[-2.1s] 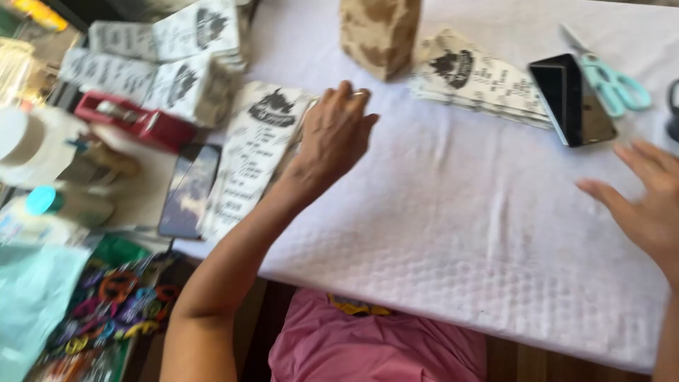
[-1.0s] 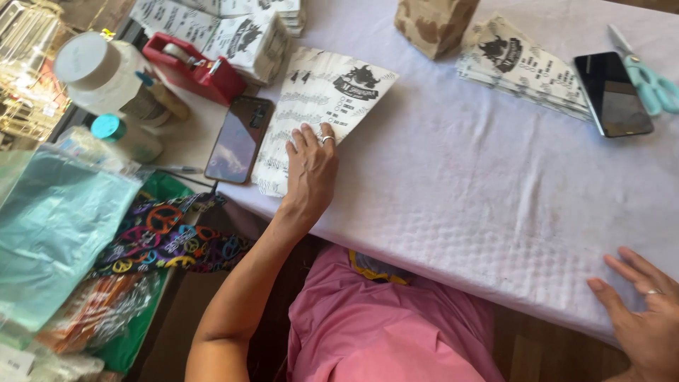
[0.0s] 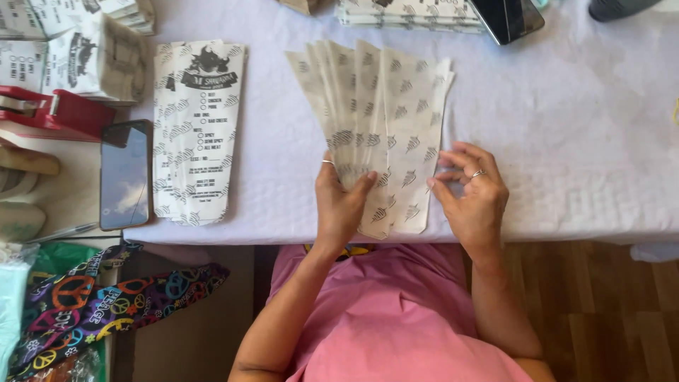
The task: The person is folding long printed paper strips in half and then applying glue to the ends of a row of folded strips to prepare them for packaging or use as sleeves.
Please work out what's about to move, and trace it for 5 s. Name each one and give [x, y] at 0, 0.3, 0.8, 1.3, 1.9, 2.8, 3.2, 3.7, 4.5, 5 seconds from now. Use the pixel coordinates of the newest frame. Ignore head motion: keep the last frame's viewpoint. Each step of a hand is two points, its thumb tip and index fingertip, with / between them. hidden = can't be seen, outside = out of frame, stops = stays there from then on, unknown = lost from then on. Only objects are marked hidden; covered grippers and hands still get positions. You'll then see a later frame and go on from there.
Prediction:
bunch of printed paper sleeves: [377, 127] [365, 136] [343, 134] stops
white patterned paper sleeve: hidden [419, 137] [461, 132] [457, 133] [454, 135] [658, 131] stops
white patterned paper sleeve: hidden hidden [404, 138] [404, 138] [404, 138] [480, 134] [478, 132] [475, 134] [560, 124] [582, 122]
left hand: [380, 172]/[357, 151] [376, 185]/[286, 137] [445, 236]/[445, 218] [453, 226]/[447, 225] [441, 224]/[452, 219] [466, 233]/[464, 222] [476, 232]/[469, 229] [460, 223]/[465, 217] [550, 215]/[568, 200] [583, 232]/[602, 206]
right hand: [429, 178]/[444, 153] [410, 233]/[415, 209] [450, 232]/[455, 217] [463, 225]/[466, 227] [477, 217]/[469, 211] [479, 232]/[486, 226] [483, 227]/[485, 229] [486, 223]/[491, 220] [647, 213]/[631, 201] [659, 215]/[644, 204]

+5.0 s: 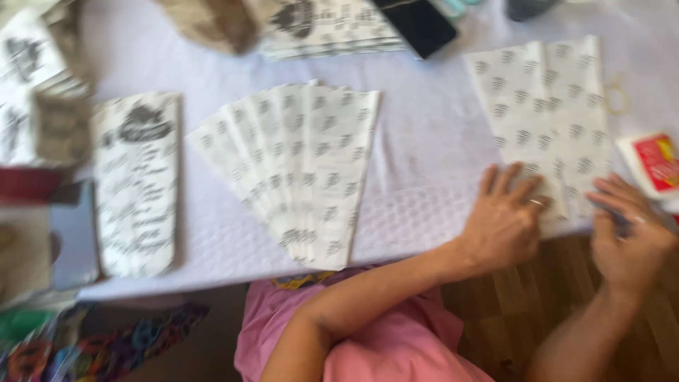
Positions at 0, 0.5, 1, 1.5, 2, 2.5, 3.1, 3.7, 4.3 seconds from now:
white patterned paper sleeve: [520, 122] [532, 132] stops
white patterned paper sleeve: [339, 175] [331, 148] [390, 156] [394, 156] [397, 154] [426, 144] [489, 128] [486, 140] [486, 140]
white patterned paper sleeve: hidden hidden [339, 166] [339, 166] [339, 166] [339, 166] [339, 166] [357, 159] [394, 156]
left hand: [534, 232]/[548, 204] [341, 212]/[345, 195] [392, 219]/[391, 208] [409, 254]/[405, 245] [409, 244]/[406, 239] [426, 240]/[439, 215] [480, 230]/[496, 208] [362, 230]/[375, 198] [411, 255]/[404, 244]

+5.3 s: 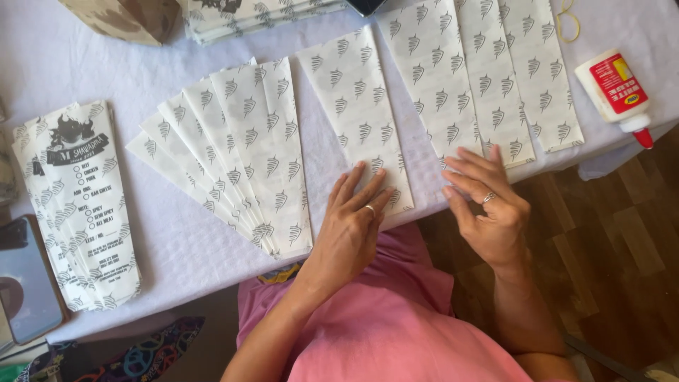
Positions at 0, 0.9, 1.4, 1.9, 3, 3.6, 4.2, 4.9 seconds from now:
white patterned paper sleeve: [359, 117] [378, 108] stops
white patterned paper sleeve: [271, 154] [269, 141] [348, 110] [346, 124] [333, 119] [327, 118] [322, 119] [289, 141]
white patterned paper sleeve: hidden hidden [274, 136] [267, 116] [229, 150] stops
left hand: [380, 212]/[392, 190] [299, 221]/[307, 184] [384, 176]/[387, 148] [297, 175]/[287, 146] [374, 214]/[370, 215] [377, 211]/[369, 215] [369, 213]/[376, 201] [333, 213]/[339, 193]
right hand: [440, 184]/[440, 173] [419, 194]/[413, 180] [412, 193]/[406, 179] [382, 215]/[373, 202] [379, 209]/[384, 210] [381, 207]/[388, 208] [397, 200]/[388, 199] [384, 206]/[379, 191]

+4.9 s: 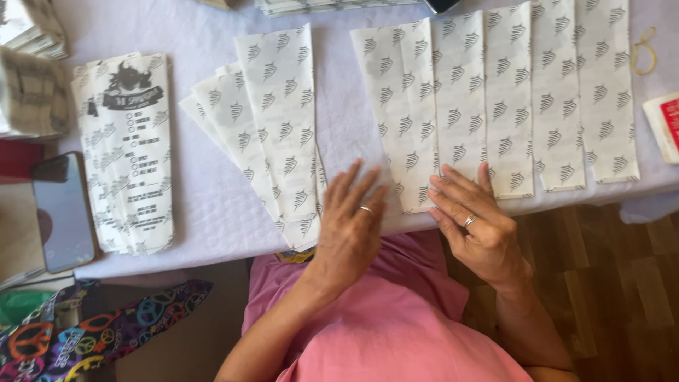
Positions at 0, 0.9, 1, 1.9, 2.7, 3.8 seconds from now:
bunch of printed paper sleeves: [255, 143] [255, 143] [255, 143] [255, 143] [229, 132] [210, 141]
white patterned paper sleeve: [286, 127] [347, 117] [350, 119] [351, 126] [353, 133] [353, 133]
white patterned paper sleeve: hidden hidden hidden hidden [227, 126] [311, 125]
left hand: [375, 205]/[385, 186] [388, 200]/[381, 180] [382, 211]/[374, 196] [375, 218]/[372, 217] [295, 197]/[291, 169] [347, 200]/[336, 166]
right hand: [430, 207]/[428, 191] [418, 209]/[418, 190] [416, 211]/[415, 192] [379, 216]/[386, 216] [385, 217]/[385, 212] [385, 219]/[377, 211]

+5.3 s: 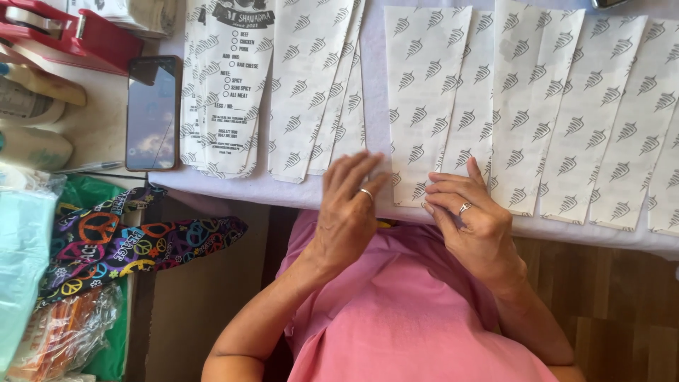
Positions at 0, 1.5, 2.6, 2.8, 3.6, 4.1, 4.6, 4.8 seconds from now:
white patterned paper sleeve: [352, 117] [384, 118] [380, 97] stops
white patterned paper sleeve: [331, 106] [331, 106] [331, 114] [331, 115] [324, 108] [333, 106] [340, 110] [342, 98]
white patterned paper sleeve: [302, 85] [302, 85] [297, 81] [292, 82] [264, 82] stops
left hand: [374, 183]/[386, 175] [358, 198]/[360, 191] [328, 184]/[332, 155] [329, 187]/[322, 156] [309, 198]/[308, 187] [308, 190]/[306, 187] [301, 186]/[306, 180] [279, 194]/[271, 175]
right hand: [424, 200]/[427, 199] [368, 197]/[375, 196] [374, 196]/[375, 195] [375, 196]/[374, 194] [314, 201]/[319, 190] [316, 192]/[324, 190] [322, 188]/[325, 184] [322, 188]/[321, 184]

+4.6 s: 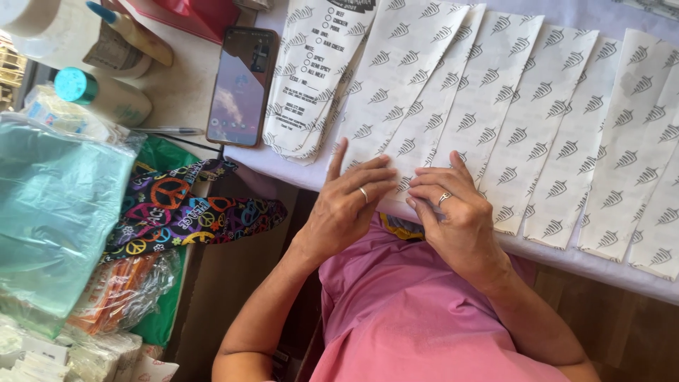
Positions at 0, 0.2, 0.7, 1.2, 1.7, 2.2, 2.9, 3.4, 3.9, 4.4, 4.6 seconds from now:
white patterned paper sleeve: [435, 117] [439, 103] stops
left hand: [389, 190]/[397, 185] [366, 194]/[365, 174] [344, 187]/[347, 175] [343, 174]/[344, 171] [337, 170]/[346, 166] [363, 185]/[379, 178] outside outside outside outside outside
right hand: [406, 195]/[410, 191] [407, 195]/[408, 191] [348, 193]/[355, 181] [352, 185]/[360, 187] [359, 183]/[365, 179] [439, 185]/[443, 181] outside outside outside outside outside

